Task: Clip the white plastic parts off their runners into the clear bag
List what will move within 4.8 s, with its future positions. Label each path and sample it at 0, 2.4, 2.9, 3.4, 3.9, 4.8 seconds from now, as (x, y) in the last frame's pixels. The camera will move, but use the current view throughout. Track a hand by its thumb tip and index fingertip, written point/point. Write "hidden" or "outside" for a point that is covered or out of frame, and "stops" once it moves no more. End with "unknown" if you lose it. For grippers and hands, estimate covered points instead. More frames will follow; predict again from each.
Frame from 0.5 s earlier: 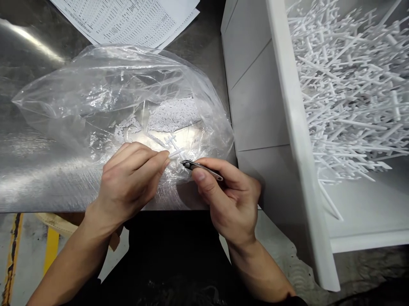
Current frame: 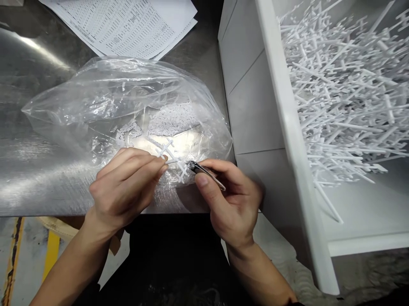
metal nail clippers: (206, 173) (179, 183) (185, 190) (223, 178) (202, 169) (189, 172)
white plastic runner with parts: hidden hidden hidden (176, 217) (173, 199) (170, 204)
left hand: (161, 169)/(165, 168) outside unknown
right hand: (195, 173)/(196, 168) (160, 198)/(171, 170) (169, 202)/(175, 181) (215, 184)/(211, 174) (199, 176)/(200, 163) (175, 175)/(185, 168)

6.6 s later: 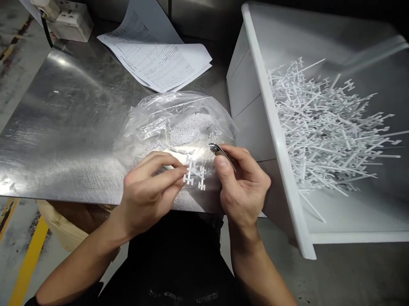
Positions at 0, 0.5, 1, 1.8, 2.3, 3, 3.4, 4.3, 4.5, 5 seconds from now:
metal nail clippers: (222, 155) (210, 165) (210, 165) (210, 167) (210, 168) (220, 162) (212, 176) (213, 173) (213, 173) (208, 179)
white plastic runner with parts: (195, 173) (193, 175) (197, 174) (194, 170) (195, 170) (197, 171) (192, 169) (192, 165) stops
left hand: (183, 173)/(190, 176) (183, 174)/(187, 176) (184, 175)/(191, 176) (183, 172)/(190, 173) (183, 172)/(190, 173) (183, 169)/(190, 171) (181, 165)/(182, 172) (181, 164)/(187, 166) (178, 162)/(186, 163) (177, 164)/(183, 167)
right hand: (215, 155)/(215, 145) (201, 165)/(202, 160) (201, 165)/(201, 160) (201, 167)/(202, 161) (200, 169)/(201, 162) (213, 162)/(212, 156) (208, 180)/(208, 172) (208, 172)/(204, 166) (207, 173)/(205, 167) (201, 184)/(200, 172)

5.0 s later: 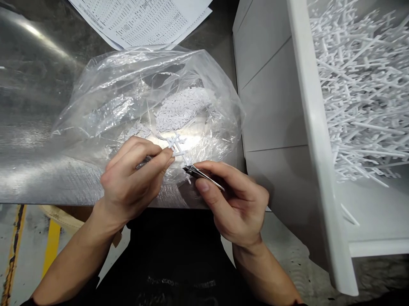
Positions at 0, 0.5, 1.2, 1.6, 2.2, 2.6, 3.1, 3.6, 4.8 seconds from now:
metal nail clippers: (202, 176) (202, 170) (211, 162) (207, 151) (209, 151) (207, 161) (205, 161) (218, 168) (217, 165)
white plastic runner with parts: (181, 156) (180, 151) (179, 150) (189, 166) (191, 164) (190, 164) (190, 164) (188, 159) (180, 150)
left hand: (165, 156)/(171, 159) (164, 155)/(173, 156) (164, 153)/(169, 159) (169, 163)/(181, 165) (168, 162)/(183, 166) (169, 162)/(182, 166) (169, 164)/(181, 164) (164, 158)/(179, 160) (166, 154)/(173, 155)
right hand: (194, 181)/(191, 167) (195, 171)/(192, 162) (204, 168)/(211, 151) (201, 158)/(203, 144) (205, 150)/(202, 145) (194, 163)/(197, 152) (195, 163)/(196, 151) (209, 166)/(209, 158) (208, 163)/(208, 155)

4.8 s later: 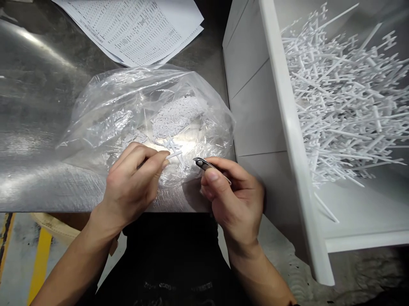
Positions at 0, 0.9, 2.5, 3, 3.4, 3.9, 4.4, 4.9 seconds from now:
metal nail clippers: (210, 169) (203, 172) (195, 176) (190, 180) (207, 180) (215, 173) (195, 170) (186, 169)
white plastic runner with parts: (176, 155) (177, 163) hidden hidden hidden hidden hidden hidden
white plastic runner with parts: hidden hidden hidden hidden hidden (181, 184) (172, 172) (173, 178)
left hand: (162, 159)/(169, 160) (161, 166)/(171, 168) unknown
right hand: (202, 167)/(202, 160) (195, 171)/(192, 164) (193, 179)/(191, 169) (168, 196)/(179, 170) (199, 192)/(191, 166) (215, 187)/(213, 159) (190, 177)/(193, 166) (182, 176)/(187, 170)

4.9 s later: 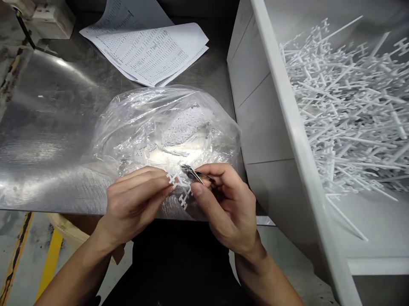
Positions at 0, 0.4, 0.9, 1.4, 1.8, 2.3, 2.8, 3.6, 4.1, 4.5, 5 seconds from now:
metal nail clippers: (193, 176) (195, 175) (195, 178) (203, 168) (204, 174) (196, 176) (206, 172) (204, 187) (207, 185) (205, 179) (200, 191)
white plastic runner with parts: (181, 185) (182, 187) (182, 188) (188, 181) (187, 180) (187, 182) (189, 176) (181, 178) (182, 178) (182, 169) (182, 170)
left hand: (172, 186)/(180, 188) (171, 189)/(183, 187) (169, 191)/(184, 192) (173, 186)/(185, 185) (176, 179)/(186, 182) (176, 178)/(185, 181) (177, 176)/(183, 181) (170, 177)/(174, 178) (171, 178)/(177, 178) (172, 172)/(180, 171) (172, 172)/(177, 176)
right hand: (189, 182)/(194, 177) (191, 184)/(195, 178) (190, 186)/(194, 176) (199, 171)/(198, 172) (201, 175)/(202, 171) (190, 185)/(193, 175) (204, 176)/(204, 175) (198, 195)/(203, 184) (201, 191)/(202, 183) (201, 181)/(202, 182) (193, 197)/(197, 187)

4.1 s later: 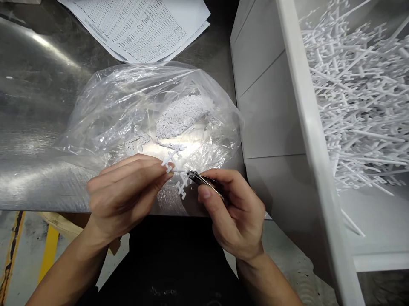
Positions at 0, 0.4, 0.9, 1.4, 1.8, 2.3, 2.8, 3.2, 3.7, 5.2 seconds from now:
metal nail clippers: (204, 182) (202, 175) (196, 189) (201, 177) (210, 175) (208, 172) (209, 173) (211, 171) (202, 176) (211, 188)
white plastic runner with parts: (177, 173) (177, 163) (177, 165) (177, 159) (187, 175) (190, 184) (191, 185) (191, 183) (190, 181) (182, 173)
left hand: (165, 174)/(171, 175) (167, 167)/(175, 167) (166, 167)/(172, 173) (168, 163)/(177, 162) (170, 177)/(183, 180) (169, 183)/(186, 184) (170, 183)/(185, 185) (171, 182)/(185, 188) (172, 178)/(185, 180) (172, 172)/(179, 176)
right hand: (197, 188)/(199, 179) (198, 178)/(199, 178) (189, 194)/(193, 184) (199, 181)/(199, 176) (206, 182)/(212, 170) (205, 180)/(210, 169) (204, 182)/(211, 169) (206, 174)/(207, 169) (196, 186)/(203, 174) (203, 190)/(208, 181)

